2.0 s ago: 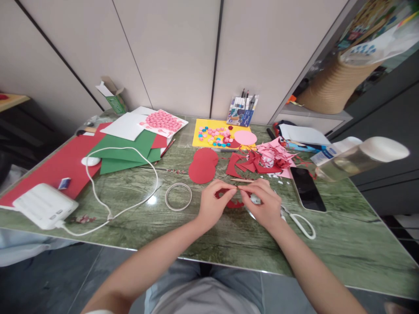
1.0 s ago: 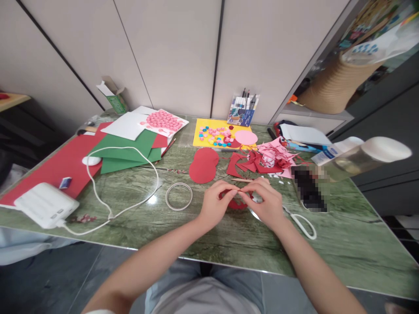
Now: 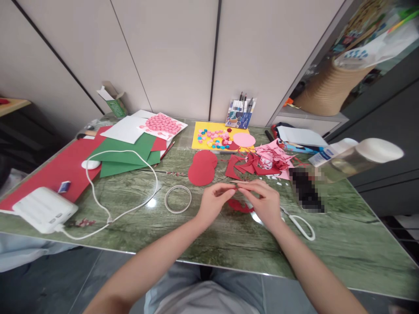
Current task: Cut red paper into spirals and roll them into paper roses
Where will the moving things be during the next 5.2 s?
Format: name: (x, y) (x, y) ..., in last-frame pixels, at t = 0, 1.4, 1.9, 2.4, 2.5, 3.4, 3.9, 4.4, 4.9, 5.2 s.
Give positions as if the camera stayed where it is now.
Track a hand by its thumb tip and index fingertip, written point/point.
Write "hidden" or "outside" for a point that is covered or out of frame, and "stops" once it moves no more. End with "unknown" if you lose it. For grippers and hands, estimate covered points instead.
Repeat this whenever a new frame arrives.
red scalloped paper spiral: (239, 204) (241, 206) (243, 210) (245, 214) (245, 214) (242, 214) (237, 210) (237, 208) (237, 200) (234, 201)
left hand: (235, 191)/(236, 188) (237, 195)/(240, 195) (241, 200)/(245, 200) (242, 205)/(248, 205) (242, 205)/(247, 205) (242, 203)/(239, 204) (237, 191)/(236, 193) (236, 192)/(238, 191) (239, 195)/(240, 187) (239, 197)/(238, 185)
right hand: (241, 189)/(238, 187) (239, 195)/(244, 196) (240, 201)/(248, 201) (239, 208)/(250, 204) (239, 209)/(250, 203) (237, 211)/(250, 201) (238, 192)/(239, 191) (239, 192)/(234, 186) (243, 190)/(237, 186) (239, 193)/(237, 192)

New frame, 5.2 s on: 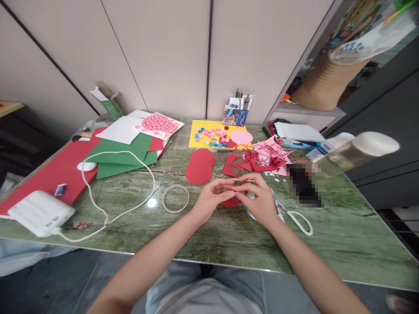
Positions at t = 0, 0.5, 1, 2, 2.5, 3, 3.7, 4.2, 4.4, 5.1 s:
right hand: (236, 191)/(233, 190) (235, 192)/(233, 192) (236, 194)/(230, 190) (236, 191)/(235, 192) (234, 193)/(233, 193) (234, 192)/(227, 188) (235, 188)/(232, 187) (233, 193)/(236, 194) (233, 193)/(235, 194) (233, 191)/(223, 187)

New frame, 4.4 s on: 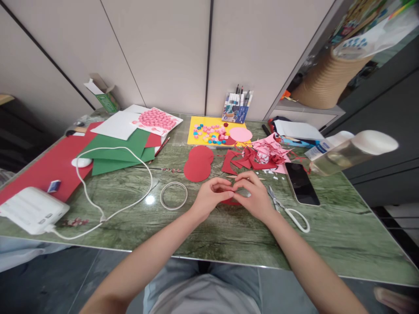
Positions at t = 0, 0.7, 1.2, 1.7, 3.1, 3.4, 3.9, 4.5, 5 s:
right hand: (232, 190)/(234, 192) (232, 188)/(222, 184) (233, 187)/(229, 186) (232, 190)/(235, 193) (233, 187)/(229, 185) (232, 188)/(231, 188) (229, 191)/(231, 191) (231, 188)/(223, 185) (232, 187)/(230, 185)

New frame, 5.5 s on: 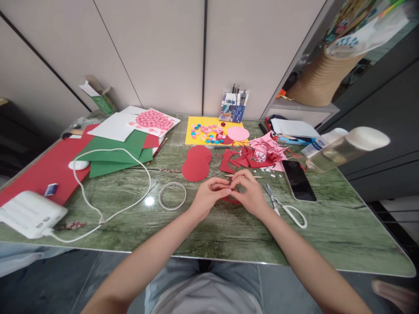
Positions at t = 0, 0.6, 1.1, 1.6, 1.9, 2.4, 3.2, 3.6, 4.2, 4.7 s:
right hand: (228, 188)/(230, 189) (229, 187)/(220, 183) (230, 185)/(226, 184) (229, 191)/(232, 191) (228, 191)/(228, 190) (229, 188)/(220, 186) (230, 188)/(232, 188) (229, 190)/(231, 190) (230, 188)/(222, 184) (231, 185)/(228, 183)

